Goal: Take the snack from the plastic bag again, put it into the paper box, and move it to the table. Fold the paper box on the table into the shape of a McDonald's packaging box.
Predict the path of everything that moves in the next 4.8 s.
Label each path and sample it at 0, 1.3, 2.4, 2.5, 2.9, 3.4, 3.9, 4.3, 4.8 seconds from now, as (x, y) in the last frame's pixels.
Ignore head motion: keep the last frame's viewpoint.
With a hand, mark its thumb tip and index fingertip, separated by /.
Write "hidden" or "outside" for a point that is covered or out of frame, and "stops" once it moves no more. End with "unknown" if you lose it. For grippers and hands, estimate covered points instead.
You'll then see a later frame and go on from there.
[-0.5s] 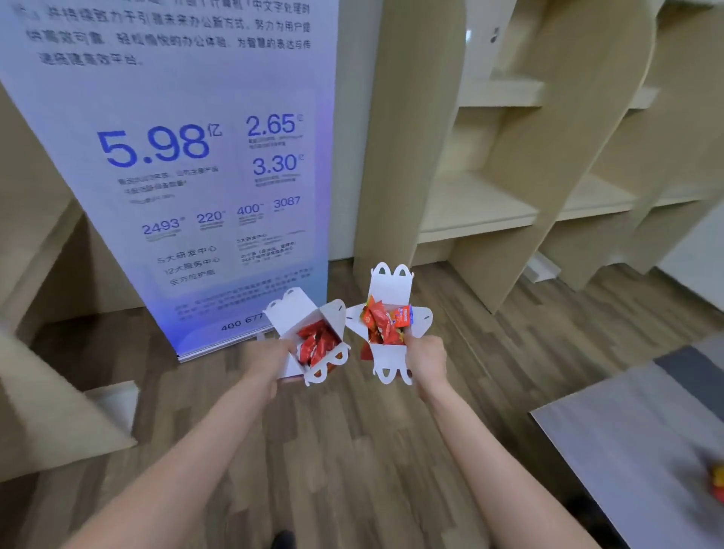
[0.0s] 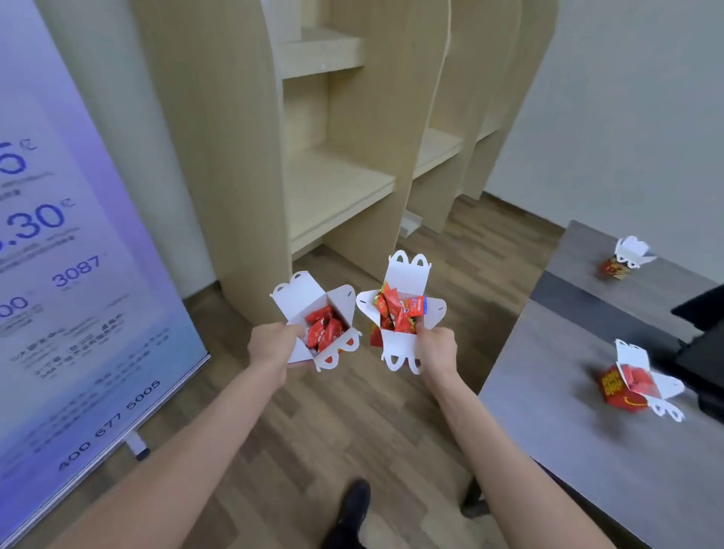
open paper box with red snack packets: (321, 328) (519, 175) (644, 171) (653, 171) (696, 194) outside outside outside outside
open paper box with red, orange and blue snack packets: (398, 312) (553, 200) (670, 195) (677, 196) (700, 216) outside outside outside (710, 318)
left hand: (302, 338)/(298, 337) (509, 168)/(509, 167) (635, 164)/(636, 157) (644, 165)/(644, 158) (690, 184)/(693, 185) outside outside outside outside
right hand: (419, 314)/(410, 340) (555, 197)/(545, 198) (667, 192)/(660, 190) (671, 193)/(663, 190) (692, 207)/(684, 203) outside/(722, 224) outside outside (718, 296)/outside

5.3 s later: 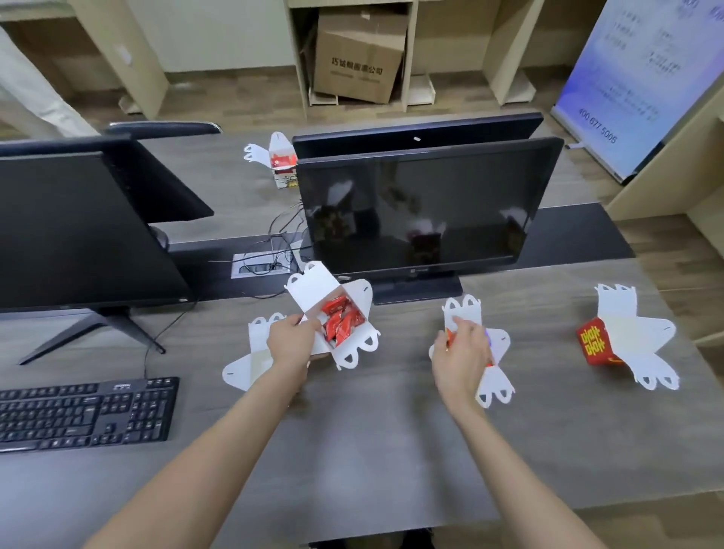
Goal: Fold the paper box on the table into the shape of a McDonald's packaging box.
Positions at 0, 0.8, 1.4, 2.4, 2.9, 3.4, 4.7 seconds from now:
open paper box with red snack packets: (337, 319) (272, 334) (289, 366) (264, 373) stops
open paper box with red, orange and blue snack packets: (473, 349) (469, 350) (469, 350) (469, 350) (474, 341) (498, 347) (603, 335)
empty red paper box with white flaps: (260, 360) (341, 344) (372, 332) (649, 329) (635, 342) (636, 338) (689, 361)
empty red paper box with white flaps: (620, 340) (620, 340) (620, 340) (620, 340) (620, 340) (606, 319) (674, 324)
left hand: (319, 328)/(320, 328) (239, 338)/(242, 341) (255, 360)/(250, 346) (546, 349)/(541, 339) (514, 331)/(515, 323) (491, 349)/(485, 349) (708, 358)/(668, 346)
right hand: (446, 336)/(455, 327) (365, 366)/(356, 365) (394, 360)/(397, 366) (674, 356)/(672, 351) (647, 348)/(664, 359) (646, 355)/(650, 356) (696, 374)/(695, 373)

